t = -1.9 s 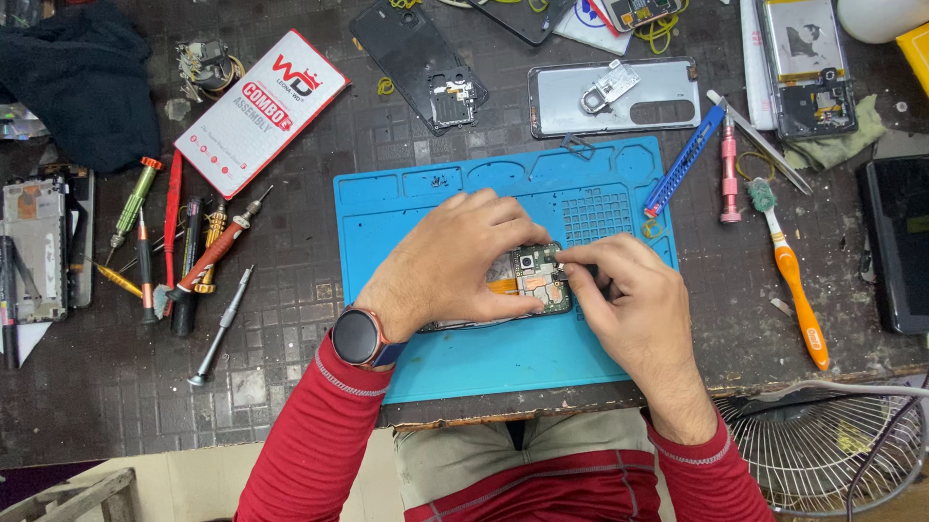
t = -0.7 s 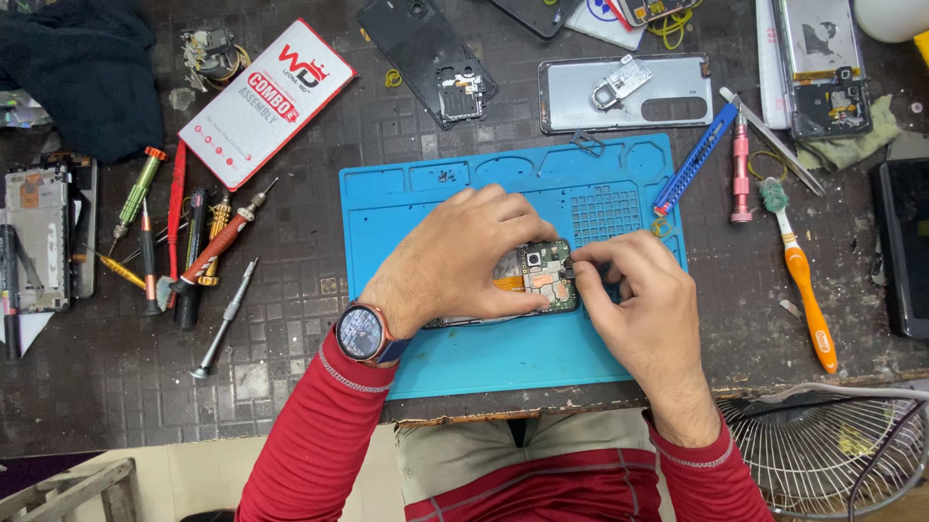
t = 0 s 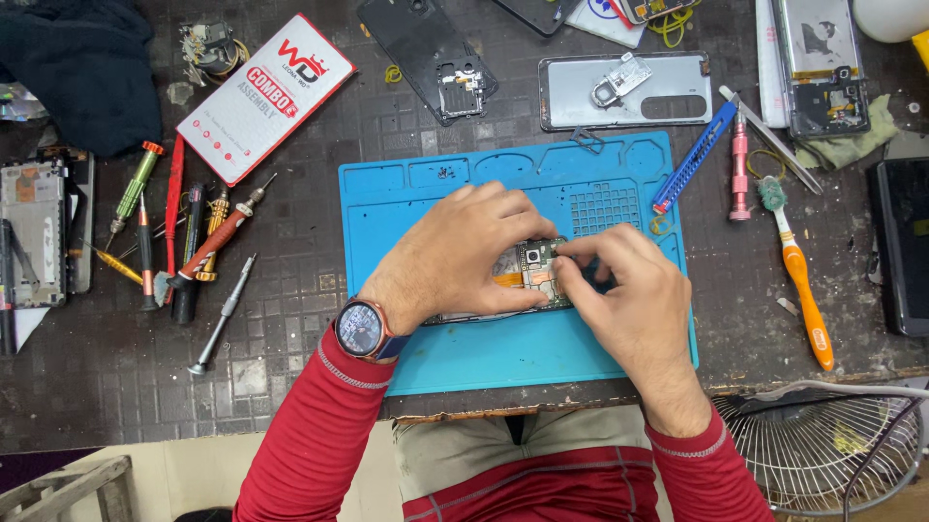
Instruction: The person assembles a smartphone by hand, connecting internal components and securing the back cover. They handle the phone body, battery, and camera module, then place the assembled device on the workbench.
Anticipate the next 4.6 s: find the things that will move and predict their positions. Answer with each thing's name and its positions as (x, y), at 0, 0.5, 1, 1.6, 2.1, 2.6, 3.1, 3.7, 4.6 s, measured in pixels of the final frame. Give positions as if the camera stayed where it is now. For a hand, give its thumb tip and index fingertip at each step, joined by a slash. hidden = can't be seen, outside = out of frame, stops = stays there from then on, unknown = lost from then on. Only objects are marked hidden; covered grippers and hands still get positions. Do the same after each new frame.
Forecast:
left hand: (543, 301)/(545, 237) (541, 304)/(548, 236) (541, 305)/(544, 238) (541, 300)/(543, 239) (544, 302)/(544, 239) (542, 326)/(546, 243) (548, 307)/(551, 262) (571, 315)/(547, 262) (557, 325)/(557, 211)
right hand: (562, 262)/(569, 249) (610, 237)/(612, 228) (587, 253)/(589, 241) (576, 268)/(574, 245) (572, 261)/(576, 253) (593, 253)/(595, 243) (601, 263)/(597, 249) (590, 262)/(595, 244) (569, 266)/(568, 249)

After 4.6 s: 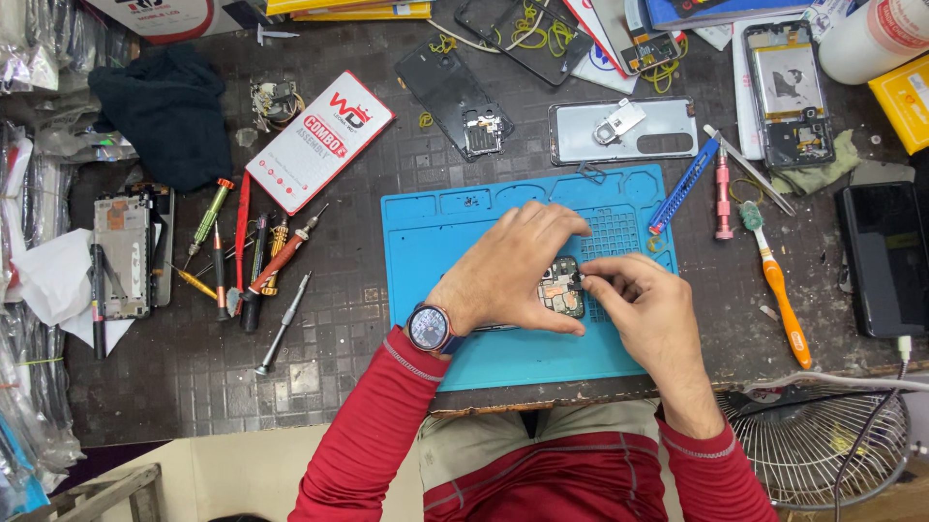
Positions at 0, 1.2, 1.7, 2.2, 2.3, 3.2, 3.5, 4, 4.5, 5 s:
left hand: (581, 333)/(580, 231) (567, 335)/(583, 220) (565, 338)/(579, 241) (553, 333)/(553, 260) (552, 334)/(552, 261) (553, 332)/(561, 263) (551, 333)/(561, 263) (551, 333)/(565, 264) (549, 335)/(564, 265) (548, 335)/(553, 265)

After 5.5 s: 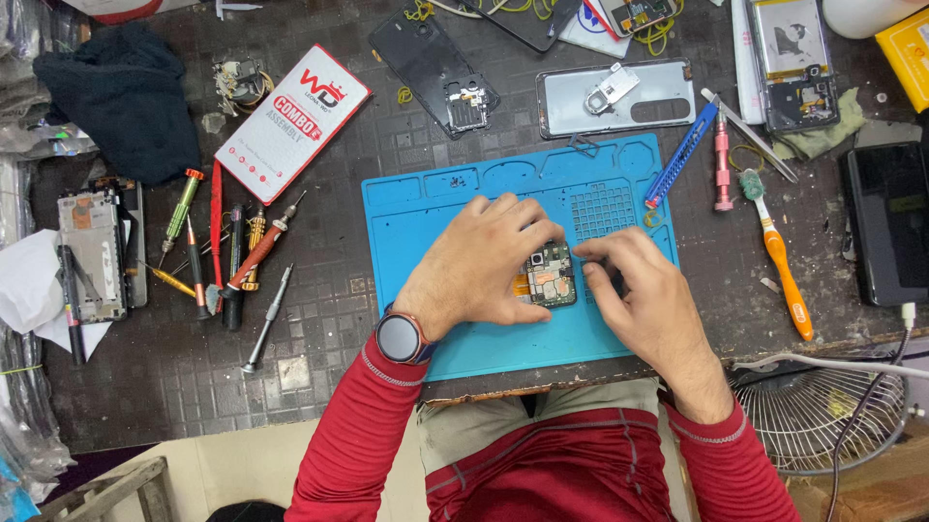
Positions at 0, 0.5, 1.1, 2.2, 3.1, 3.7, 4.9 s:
left hand: (543, 317)/(556, 242) (550, 306)/(554, 249) (551, 315)/(552, 254) (550, 317)/(547, 251) (553, 297)/(558, 243) (552, 297)/(557, 243) (544, 269)/(468, 209)
right hand: (590, 266)/(582, 249) (603, 286)/(576, 258) (604, 291)/(579, 267) (604, 311)/(560, 274) (592, 301)/(583, 263) (588, 300)/(584, 267) (564, 339)/(573, 293)

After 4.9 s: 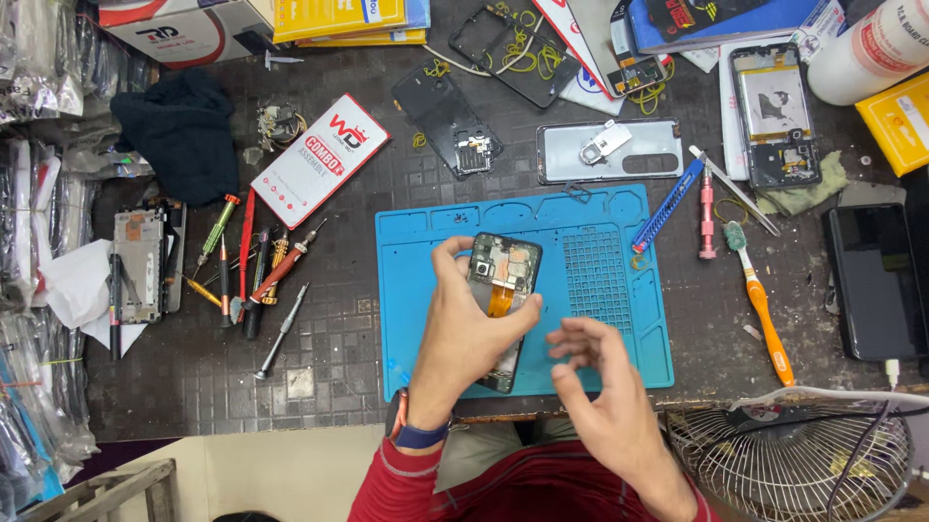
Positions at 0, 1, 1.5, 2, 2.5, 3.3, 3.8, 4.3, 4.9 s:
open smartphone body with orange flex cable: (498, 312) (540, 319) (537, 320) (537, 324) (536, 323) (532, 323) (534, 321) (543, 320) (542, 320)
left hand: (538, 297)/(472, 237) (495, 306)/(496, 285) (499, 307)/(494, 286) (499, 313)/(504, 298) (494, 320)/(512, 297) (497, 318)/(507, 290) (511, 297)/(511, 288) (518, 297)/(513, 294) (519, 295)/(511, 295)
right hand: (559, 367)/(569, 323) (576, 299)/(556, 285) (560, 297)/(552, 285) (557, 303)/(552, 290) (562, 306)/(546, 292) (527, 299)/(529, 289) (525, 296)/(536, 292) (570, 291)/(574, 289) (575, 293)/(574, 288)

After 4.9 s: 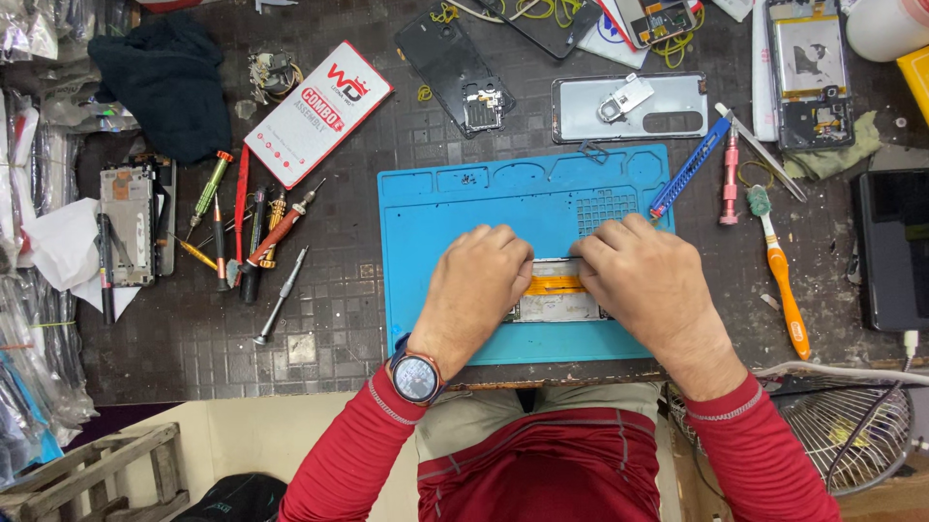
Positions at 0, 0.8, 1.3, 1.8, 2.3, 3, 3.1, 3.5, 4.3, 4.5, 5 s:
left hand: (528, 264)/(519, 263) (520, 267)/(514, 266) (527, 264)/(515, 264) (521, 265)/(518, 253) (512, 266)/(511, 248) (506, 267)/(509, 254) (509, 267)/(510, 255) (515, 261)/(513, 253) (550, 273)/(553, 264) stops
right hand: (586, 262)/(586, 256) (553, 270)/(554, 250) (582, 265)/(561, 249) (582, 264)/(563, 249) (562, 263)/(563, 248) (554, 277)/(549, 264) (557, 279)/(552, 263) (570, 282)/(556, 267) (650, 261)/(627, 250) (636, 265)/(620, 255) (622, 279)/(607, 266)

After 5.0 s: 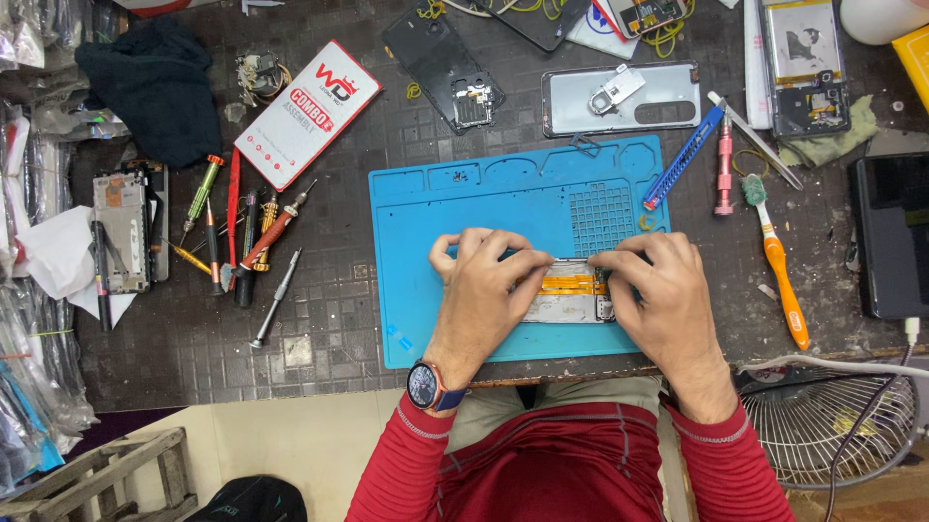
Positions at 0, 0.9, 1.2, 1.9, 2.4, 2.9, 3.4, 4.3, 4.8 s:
left hand: (541, 274)/(545, 262) (543, 262)/(541, 256) (533, 268)/(529, 248) (488, 294)/(460, 262) (485, 285)/(463, 258) (487, 288)/(464, 258) (489, 287)/(462, 259) (476, 163)/(442, 112) (477, 124)/(455, 62)
right hand: (615, 273)/(600, 259) (587, 311)/(590, 261) (581, 307)/(592, 258) (567, 334)/(591, 257) (553, 327)/(594, 266) stops

